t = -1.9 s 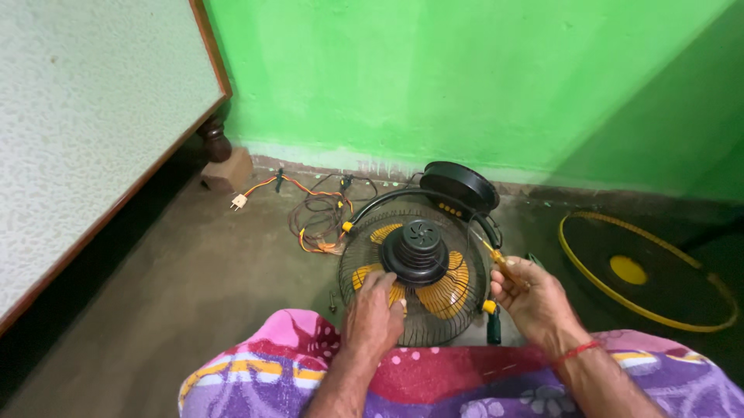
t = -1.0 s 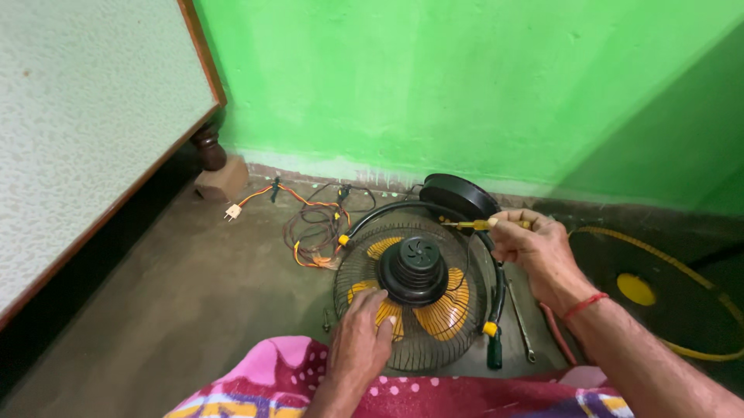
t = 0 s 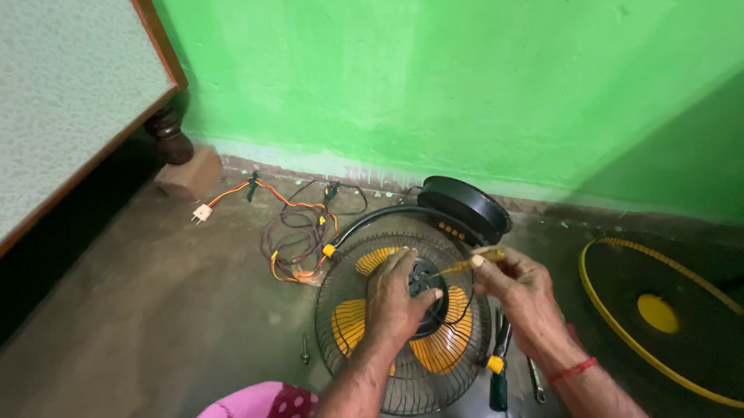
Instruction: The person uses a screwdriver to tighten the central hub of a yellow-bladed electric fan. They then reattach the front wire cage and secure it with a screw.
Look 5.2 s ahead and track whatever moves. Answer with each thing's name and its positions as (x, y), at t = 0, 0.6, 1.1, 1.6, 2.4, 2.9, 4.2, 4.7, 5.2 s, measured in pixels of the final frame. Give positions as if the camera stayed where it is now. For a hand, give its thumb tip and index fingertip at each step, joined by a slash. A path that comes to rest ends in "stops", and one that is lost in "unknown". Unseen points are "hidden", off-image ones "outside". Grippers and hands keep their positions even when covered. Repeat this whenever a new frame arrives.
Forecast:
yellow-handled screwdriver: (471, 262) (456, 259) (448, 258) (446, 258) (443, 259) (443, 261) (492, 263) stops
left hand: (437, 294)/(413, 250) (434, 298)/(412, 256) (432, 299)/(412, 256) (433, 299)/(412, 256) (433, 300)/(412, 257) (434, 299)/(412, 256) (416, 276)/(414, 275) (412, 269)/(414, 269) (410, 269)/(411, 268)
right hand: (478, 263)/(472, 258) (464, 255)/(472, 231) (451, 259)/(458, 234) (449, 260)/(456, 236) (447, 262)/(454, 236) (445, 262)/(451, 235) (499, 265)/(507, 232) (505, 265)/(514, 234) (505, 263)/(514, 234)

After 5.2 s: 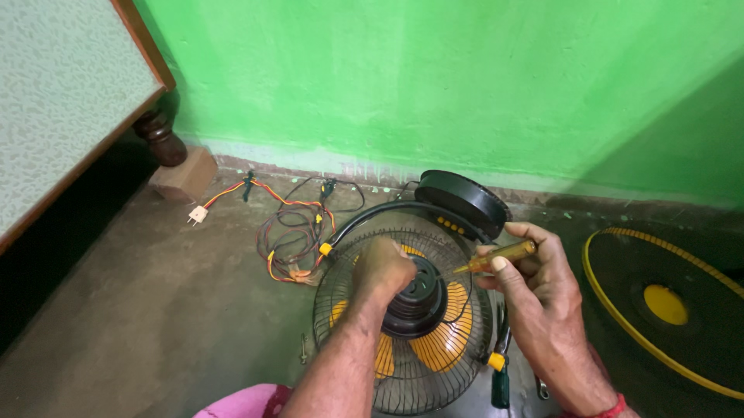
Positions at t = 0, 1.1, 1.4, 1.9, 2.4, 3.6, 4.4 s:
yellow-handled screwdriver: (493, 258) (483, 262) (478, 265) (479, 264) (477, 263) (453, 266) (443, 267)
left hand: (406, 266)/(407, 265) (409, 278)/(412, 258) (435, 298)/(406, 251) stops
right hand: (500, 259)/(509, 228) (490, 263)/(498, 231) (484, 267)/(493, 235) (487, 266)/(494, 235) (488, 265)/(497, 234) (460, 271)/(465, 252) (450, 273)/(452, 255)

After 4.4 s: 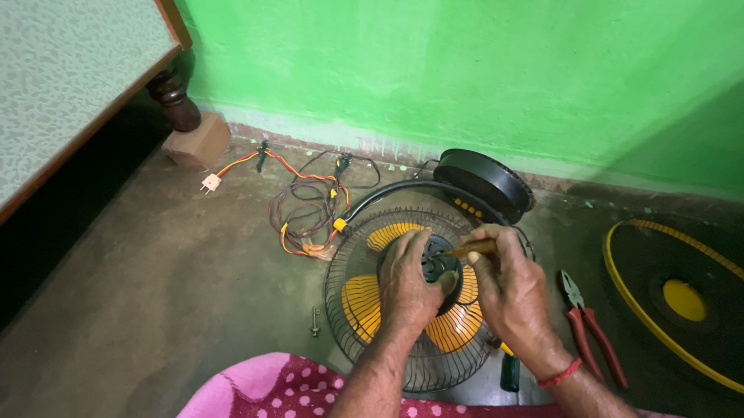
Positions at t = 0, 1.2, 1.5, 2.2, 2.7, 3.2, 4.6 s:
yellow-handled screwdriver: (467, 248) (453, 242) (450, 241) (451, 241) (447, 235) stops
right hand: (474, 256)/(478, 236) (465, 237)/(470, 219) (457, 235)/(464, 222) (458, 238)/(459, 228) (445, 231)/(447, 224) (449, 224)/(451, 223) (451, 225)/(454, 220)

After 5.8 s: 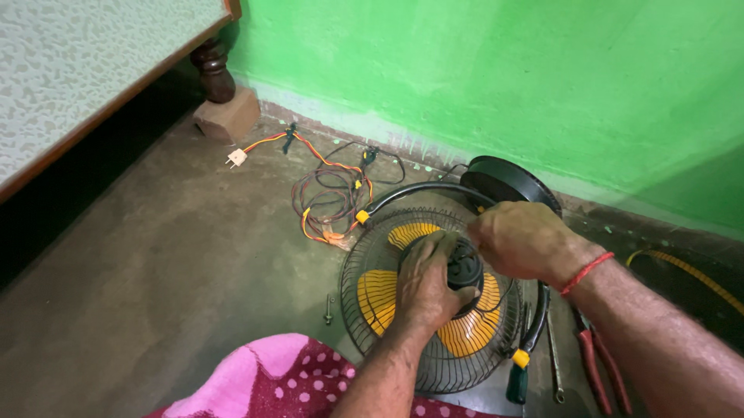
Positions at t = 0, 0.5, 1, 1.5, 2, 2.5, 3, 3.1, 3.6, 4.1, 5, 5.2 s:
yellow-handled screwdriver: hidden hidden hidden hidden hidden hidden hidden hidden hidden (476, 257) (540, 319) (559, 324)
left hand: (473, 293)/(452, 233) (472, 293)/(454, 234) (473, 295)/(453, 235) (474, 295)/(453, 236) (474, 295)/(454, 236) (474, 296)/(454, 236) (474, 296)/(453, 237) (472, 295)/(451, 235) (473, 296)/(452, 235) (474, 295)/(455, 236) (411, 352)/(378, 291) (394, 338)/(345, 302)
right hand: (478, 243)/(484, 239) (483, 250)/(480, 238) (481, 259)/(487, 245) (476, 250)/(485, 246) (478, 243)/(490, 246) (477, 249)/(488, 248) (475, 253)/(487, 247) (488, 256)/(485, 246) (477, 262)/(476, 243) (478, 262)/(490, 259) (530, 312)/(528, 324) (537, 316)/(539, 329)

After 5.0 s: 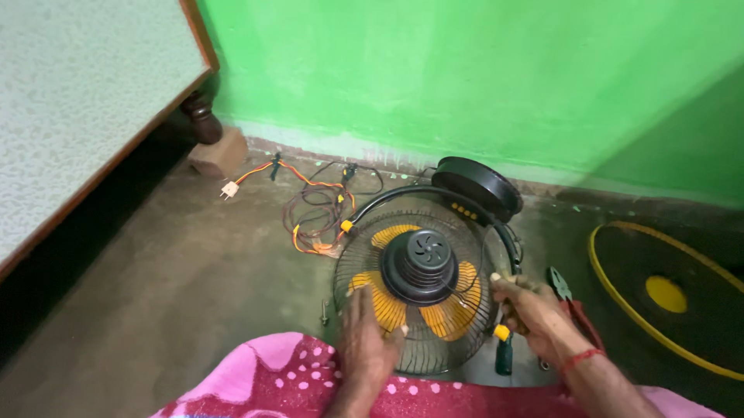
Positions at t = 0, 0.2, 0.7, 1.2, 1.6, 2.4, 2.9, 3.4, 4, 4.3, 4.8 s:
yellow-handled screwdriver: (507, 286) (525, 288) (535, 314) (528, 315) (527, 306) (522, 310) (522, 305) (525, 305) (527, 307) (526, 303) (523, 296)
left hand: (398, 331)/(362, 281) (382, 322)/(336, 296) (371, 313)/(333, 307) (374, 308)/(338, 303) (366, 295)/(335, 291) (359, 234)/(349, 228) (347, 227)/(348, 218) (343, 235)/(350, 237) (342, 244)/(347, 244) (339, 247)/(341, 236) (342, 248)/(344, 238)
right hand: (497, 281)/(498, 292) (505, 284)/(509, 296) (526, 305)/(524, 309) (523, 312)/(519, 313) (512, 309)/(513, 316) (505, 309)/(507, 322) (506, 308)/(505, 318) (515, 308)/(511, 320) (519, 320)/(516, 317) (516, 306)/(522, 313) (512, 294)/(510, 308)

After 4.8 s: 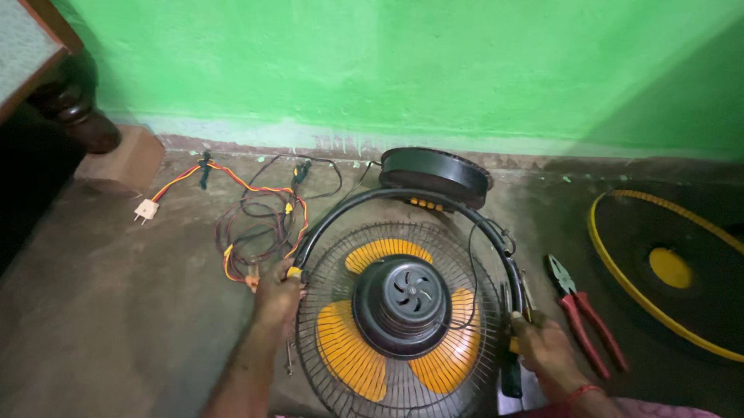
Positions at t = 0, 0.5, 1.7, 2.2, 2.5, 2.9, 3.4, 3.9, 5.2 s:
yellow-handled screwdriver: (529, 311) (529, 310) (543, 301) (565, 299) (590, 294) (625, 296) (643, 281) (645, 269) (656, 264)
black electric fan with yellow blades: (400, 312) (402, 313) (404, 315) (409, 323) (418, 322) (426, 317) (430, 294) (433, 276) (442, 263)
left hand: (299, 273)/(301, 258) (299, 279)/(301, 264) (282, 281)/(283, 272) (270, 289)/(267, 272) (266, 291)/(266, 279) (261, 287)/(266, 281) (256, 287)/(259, 279) (247, 286)/(254, 280) (251, 294)/(247, 262)
right hand: (516, 312)/(514, 324) (516, 314)/(519, 329) (532, 306)/(538, 306) (549, 306)/(549, 303) (561, 308)/(559, 283) (587, 297)/(576, 293) (598, 282)/(594, 280) (605, 269)/(598, 273) (642, 269)/(598, 254)

